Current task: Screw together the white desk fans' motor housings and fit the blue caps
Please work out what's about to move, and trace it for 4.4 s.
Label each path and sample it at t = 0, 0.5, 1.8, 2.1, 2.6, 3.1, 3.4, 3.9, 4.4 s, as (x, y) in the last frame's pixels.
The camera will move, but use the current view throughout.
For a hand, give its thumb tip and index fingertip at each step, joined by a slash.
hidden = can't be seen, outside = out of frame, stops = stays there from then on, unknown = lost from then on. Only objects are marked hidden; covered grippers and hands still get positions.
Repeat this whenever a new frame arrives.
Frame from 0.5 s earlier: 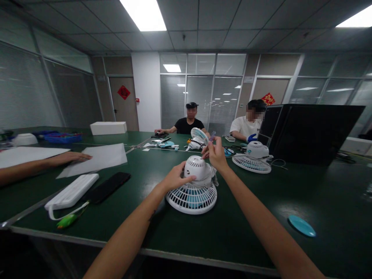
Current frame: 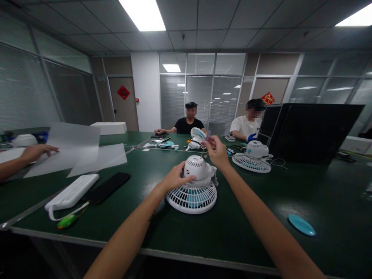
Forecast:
right hand: (204, 142)/(206, 139) (205, 141)/(206, 129) (205, 141)/(207, 131) (206, 141)/(205, 130) (203, 140)/(204, 130) (203, 139)/(206, 131) (203, 140)/(207, 130) (204, 142)/(204, 129) (198, 141)/(200, 129)

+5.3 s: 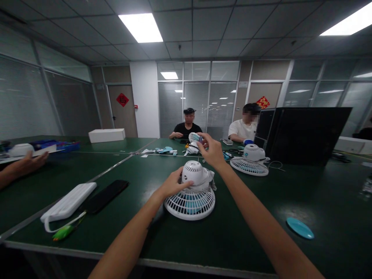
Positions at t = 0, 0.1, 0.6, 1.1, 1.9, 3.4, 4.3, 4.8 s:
blue-handled screwdriver: (200, 147) (200, 147) (201, 148) (201, 148) (214, 147) (241, 206) stops
round blue cap: (300, 228) (300, 228) (300, 228) (300, 228) (300, 228) (298, 225) (209, 161) (190, 161)
right hand: (198, 143)/(197, 135) (199, 144)/(196, 135) (198, 145)/(198, 136) (198, 145)/(198, 135) (209, 143)/(214, 139) (291, 227)/(283, 217) (205, 167)/(204, 160) (190, 164)/(188, 159)

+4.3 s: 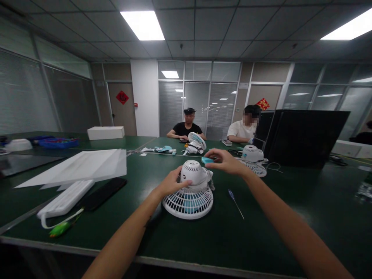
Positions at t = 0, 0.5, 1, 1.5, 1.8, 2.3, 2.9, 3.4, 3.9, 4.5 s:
round blue cap: (208, 160) (189, 160) (192, 161) (193, 162) (193, 163) (194, 163) (196, 164) stops
left hand: (191, 182)/(189, 167) (192, 182)/(190, 166) (192, 182)/(190, 166) (192, 183)/(191, 167) (193, 184)/(191, 167) (193, 166)/(191, 156) (196, 161)/(196, 162) (200, 165)/(198, 159) (196, 164)/(201, 159) (196, 162)/(200, 156)
right hand: (204, 167)/(203, 160) (189, 163)/(187, 158) (191, 163)/(188, 158) (191, 165)/(189, 161) (192, 159)/(192, 162) (189, 163)/(197, 165) (194, 180)/(199, 161) (193, 180)/(197, 167) stops

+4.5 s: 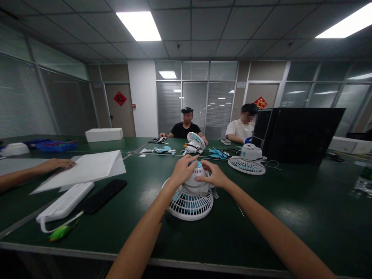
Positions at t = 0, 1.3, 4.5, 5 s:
white desk fan: hidden hidden (258, 185) (258, 174)
left hand: (196, 162)/(200, 156) (176, 162)/(180, 167) (173, 189)/(176, 185) (173, 188)/(176, 185)
right hand: (195, 180)/(196, 166) (187, 184)/(194, 163) (254, 172)/(256, 162) (274, 168)/(269, 171)

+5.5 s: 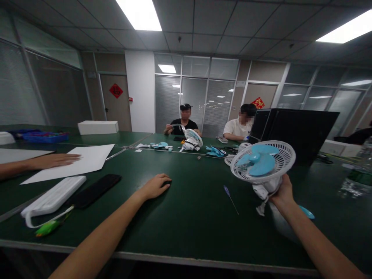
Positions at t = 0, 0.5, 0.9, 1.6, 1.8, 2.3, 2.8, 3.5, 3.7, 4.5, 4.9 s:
white desk fan: (264, 170) (223, 184) (180, 192) (179, 187) stops
blue-handled screwdriver: (231, 198) (231, 198) (231, 198) (231, 198) (231, 198) (231, 198) (231, 198) (231, 198) (225, 199) (220, 198) (219, 197)
left hand: (169, 185)/(172, 181) (169, 182)/(172, 180) (161, 164)/(166, 165) (174, 178)/(174, 170) stops
right hand: (275, 169)/(265, 166) (225, 170)/(230, 149) (172, 184)/(171, 155) unknown

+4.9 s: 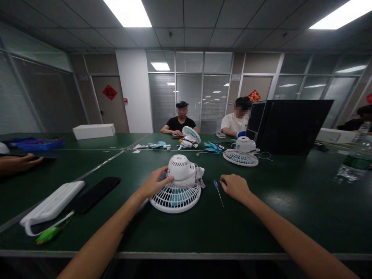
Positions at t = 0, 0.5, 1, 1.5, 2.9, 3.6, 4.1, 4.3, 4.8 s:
blue-handled screwdriver: (219, 192) (219, 192) (219, 192) (219, 192) (219, 192) (219, 192) (218, 183) (217, 164) (201, 135)
left hand: (173, 177)/(173, 168) (175, 177)/(174, 168) (176, 178)/(174, 167) (176, 179)/(174, 167) (176, 178)/(174, 167) (176, 178)/(174, 167) (176, 178)/(174, 168) (176, 177)/(175, 167) (192, 163)/(185, 151)
right hand: (222, 182)/(221, 183) (211, 158)/(208, 156) (185, 153)/(182, 154) (190, 158)/(185, 161) (188, 155)/(188, 156) (206, 172)/(216, 182) (212, 177)/(217, 181) (217, 158)/(217, 162) (202, 133)/(205, 125)

